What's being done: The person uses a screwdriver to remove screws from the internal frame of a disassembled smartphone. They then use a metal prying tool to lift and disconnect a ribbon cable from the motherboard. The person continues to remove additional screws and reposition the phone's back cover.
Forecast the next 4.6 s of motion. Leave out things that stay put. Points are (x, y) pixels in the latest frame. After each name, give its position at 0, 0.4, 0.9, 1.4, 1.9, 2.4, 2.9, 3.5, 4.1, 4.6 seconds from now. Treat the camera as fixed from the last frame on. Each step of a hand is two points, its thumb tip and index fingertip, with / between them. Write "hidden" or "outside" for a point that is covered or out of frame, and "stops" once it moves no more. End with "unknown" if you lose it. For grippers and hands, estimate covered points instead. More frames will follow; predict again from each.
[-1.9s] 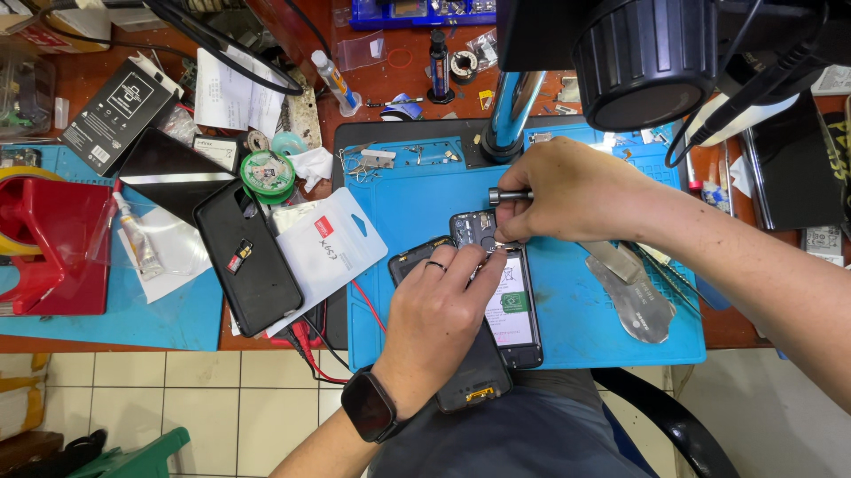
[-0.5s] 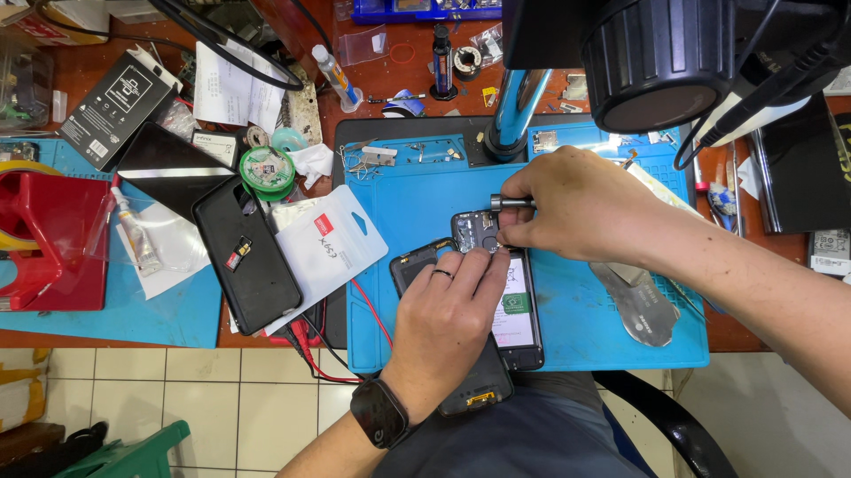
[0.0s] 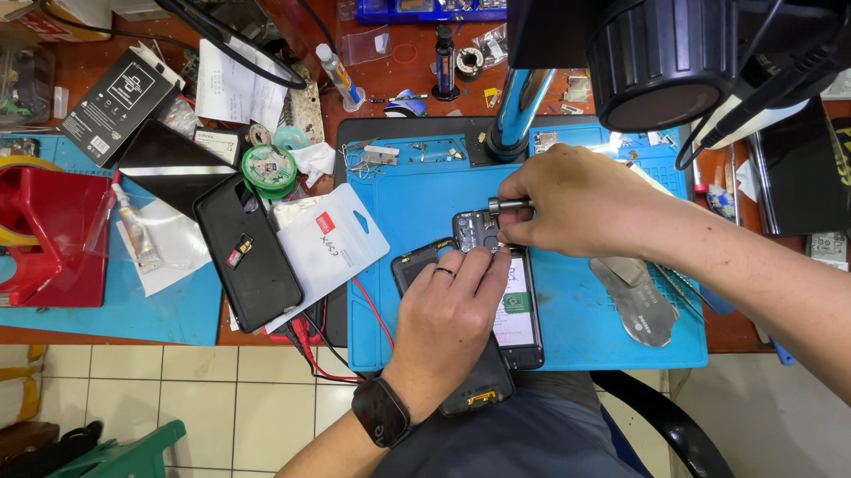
dark metal precision screwdriver: (516, 204) (514, 208) (574, 228) (521, 254) (480, 219) (548, 391) (523, 437) (602, 410) (557, 437) (529, 447)
dark phone back cover: (475, 361) (475, 361) (475, 361) (475, 361) (475, 361) (475, 361) (441, 335) (486, 298) (442, 326) (432, 332)
left hand: (488, 262)/(503, 256) (488, 262)/(501, 256) (505, 299)/(486, 259) (427, 426)/(392, 398) (388, 410)/(348, 399) (393, 398)/(361, 380) (397, 399)/(359, 379) (397, 330)/(372, 328) (427, 309)/(405, 292) (392, 303)/(379, 312)
right hand: (513, 225)/(521, 227) (513, 226)/(519, 221) (535, 243)/(550, 227) (482, 272)/(476, 248) (449, 242)/(457, 220) (537, 402)/(484, 389) (520, 434)/(491, 386) (553, 377)/(557, 363) (512, 394)/(514, 375) (490, 407)/(497, 387)

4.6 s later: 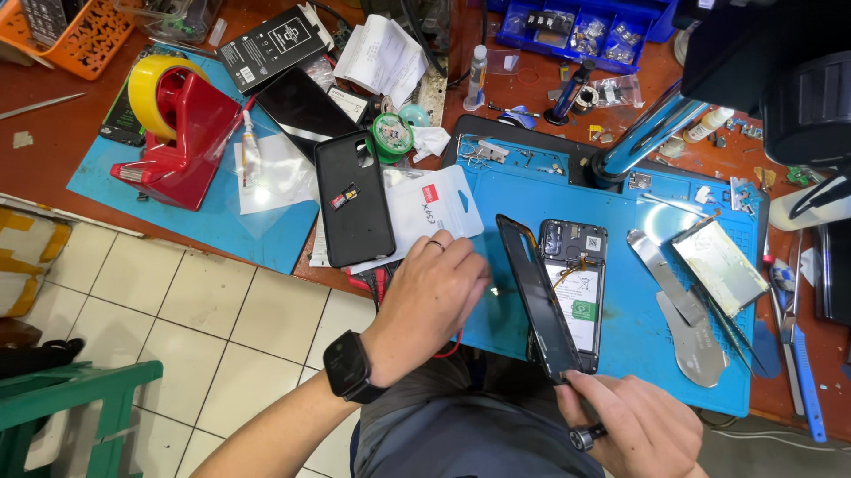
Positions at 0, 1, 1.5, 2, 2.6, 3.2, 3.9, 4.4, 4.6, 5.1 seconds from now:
dark metal precision screwdriver: (593, 434) (557, 415) (583, 410) (643, 388) (689, 392) (694, 361) (644, 287) (637, 286) stops
dark phone back cover: (539, 301) (522, 291) (523, 281) (526, 256) (526, 256) (526, 256) (543, 269) (541, 258) (528, 211) (536, 206)
tiny silver metal bracket: (493, 289) (506, 317) (514, 333) (586, 358) (621, 344) (627, 304) (602, 258) stops
left hand: (488, 276)/(474, 281) (446, 311)/(438, 311) (503, 332)/(494, 329) (579, 359)/(573, 346) (600, 335)/(594, 351) (605, 299)/(584, 312) (559, 271)/(550, 257) (566, 269)/(569, 251) (583, 281)/(592, 251) (575, 271)/(582, 240)
right hand: (558, 392)/(571, 374) (533, 377)/(545, 361) (536, 383)/(545, 356) (584, 370)/(586, 374) (616, 366)/(623, 357) (629, 329)/(638, 315) (617, 275)/(617, 266) (620, 281)/(614, 267) stops

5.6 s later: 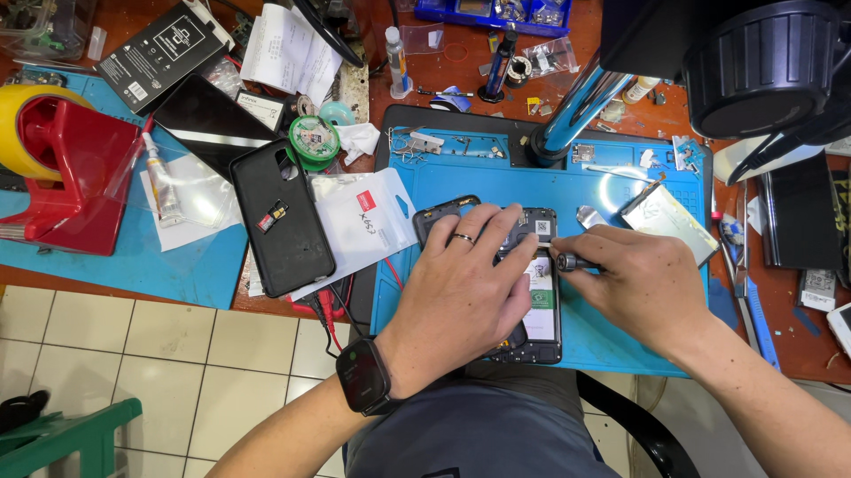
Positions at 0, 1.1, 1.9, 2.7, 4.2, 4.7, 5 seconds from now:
dark metal precision screwdriver: (580, 264) (578, 292) (618, 267) (483, 293) (572, 324) stops
left hand: (523, 271)/(531, 241) (545, 293)/(537, 231) (508, 426)/(543, 389) (362, 351)/(370, 342) (490, 317)/(492, 310) (496, 319)/(497, 312) (499, 319)/(501, 312)
right hand: (574, 262)/(560, 246) (598, 278)/(556, 249) (582, 249)/(575, 239) (445, 297)/(443, 279) (591, 310)/(553, 304) stops

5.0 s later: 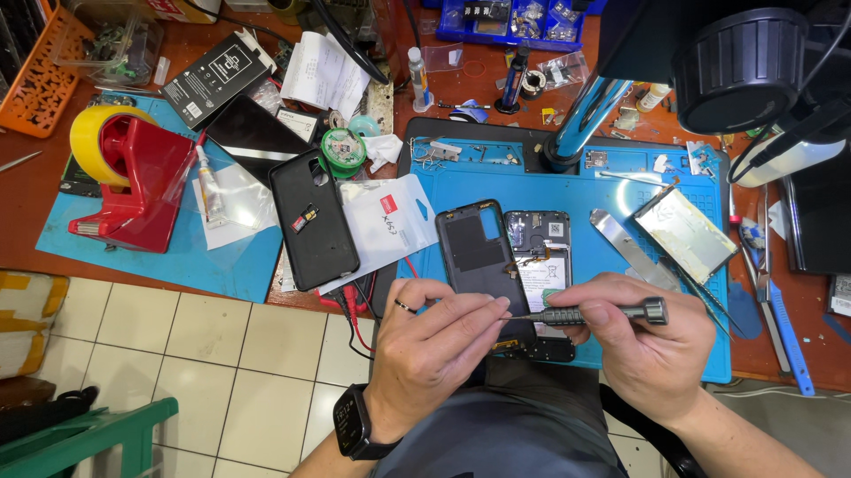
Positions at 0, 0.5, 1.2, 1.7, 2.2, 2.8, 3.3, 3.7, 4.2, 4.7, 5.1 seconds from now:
dark metal precision screwdriver: (577, 315) (663, 260) (635, 233) (630, 235) (628, 239) (603, 235) (577, 242) (592, 232) (578, 243) (585, 238) (587, 235)
dark phone back cover: (481, 270) (486, 269) (468, 236) (460, 242) stops
left hand: (503, 310)/(504, 302) (529, 313)/(518, 265) (592, 305)/(560, 241) (593, 308)/(556, 239) (592, 306)/(556, 239) (588, 308)/(554, 236) stops
right hand: (591, 299)/(559, 299) (691, 233)/(647, 248) (654, 208)/(627, 227) (646, 209)/(623, 228) (640, 216)/(622, 231) (580, 256)/(583, 236) (574, 230)/(634, 236) (598, 241)/(612, 228) (584, 241)/(636, 236) (598, 245)/(596, 216) (604, 236)/(609, 222)

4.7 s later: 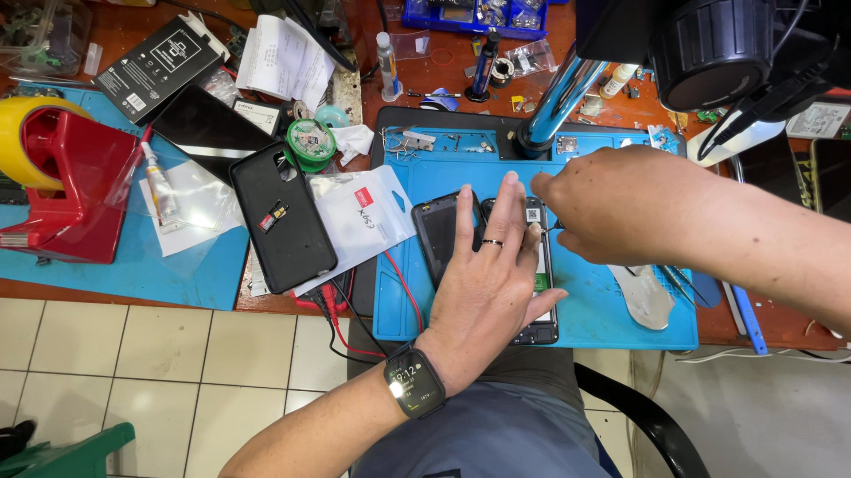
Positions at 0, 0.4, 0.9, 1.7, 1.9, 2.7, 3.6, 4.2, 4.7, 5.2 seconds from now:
dark metal precision screwdriver: (558, 224) (560, 221) (553, 225) (552, 227) (551, 227) hidden (607, 184) (295, 185) (352, 207) (497, 215)
left hand: (567, 294)/(524, 223) (567, 293)/(525, 224) (568, 293)/(527, 228) (568, 294)/(530, 227) (568, 295)/(529, 229) (566, 295)/(529, 227) (549, 332)/(531, 250) (336, 391)/(339, 363) (323, 283)/(296, 273) (448, 254)/(436, 257)
right hand: (571, 230)/(567, 202) (576, 221)/(580, 207) (580, 203)/(598, 220) (549, 213)/(599, 217) (588, 203)/(601, 227) (574, 214)/(566, 218) (576, 185)/(588, 172) (267, 205)/(283, 209) (352, 183)/(346, 202) (509, 192)/(487, 207)

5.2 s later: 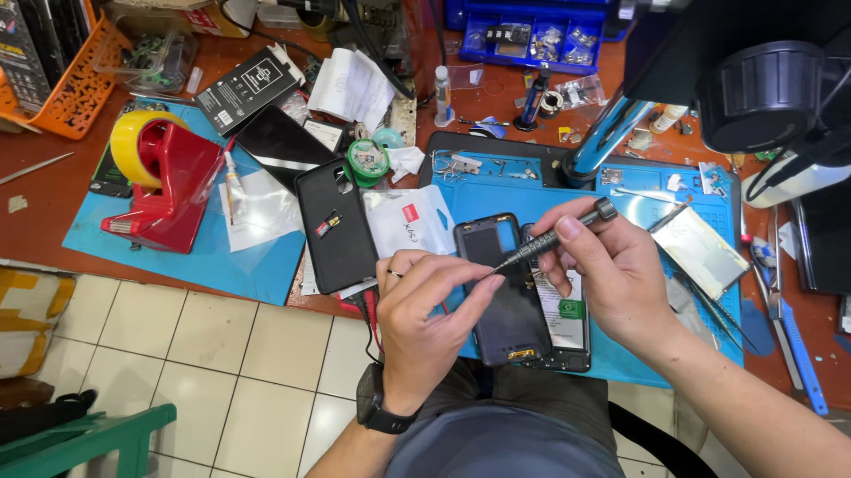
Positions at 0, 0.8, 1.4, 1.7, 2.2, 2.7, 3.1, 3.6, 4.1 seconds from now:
dark metal precision screwdriver: (548, 240) (567, 253) (639, 237) (626, 236) (613, 232) (606, 239) (604, 242) (591, 264) (595, 238)
left hand: (499, 273)/(487, 275) (513, 282)/(507, 283) (559, 325)/(530, 255) (558, 334)/(529, 223) (555, 341)/(531, 262) (554, 346)/(539, 267) (555, 346)/(541, 266) (556, 345)/(541, 266) (540, 360)/(518, 279)
right hand: (561, 220)/(538, 233) (585, 236)/(559, 245) (662, 222)/(635, 227) (637, 223)/(621, 224) (614, 224)/(605, 224) (595, 236)/(589, 238) (588, 240)/(584, 242) (578, 279)/(570, 253) (575, 256)/(591, 219)

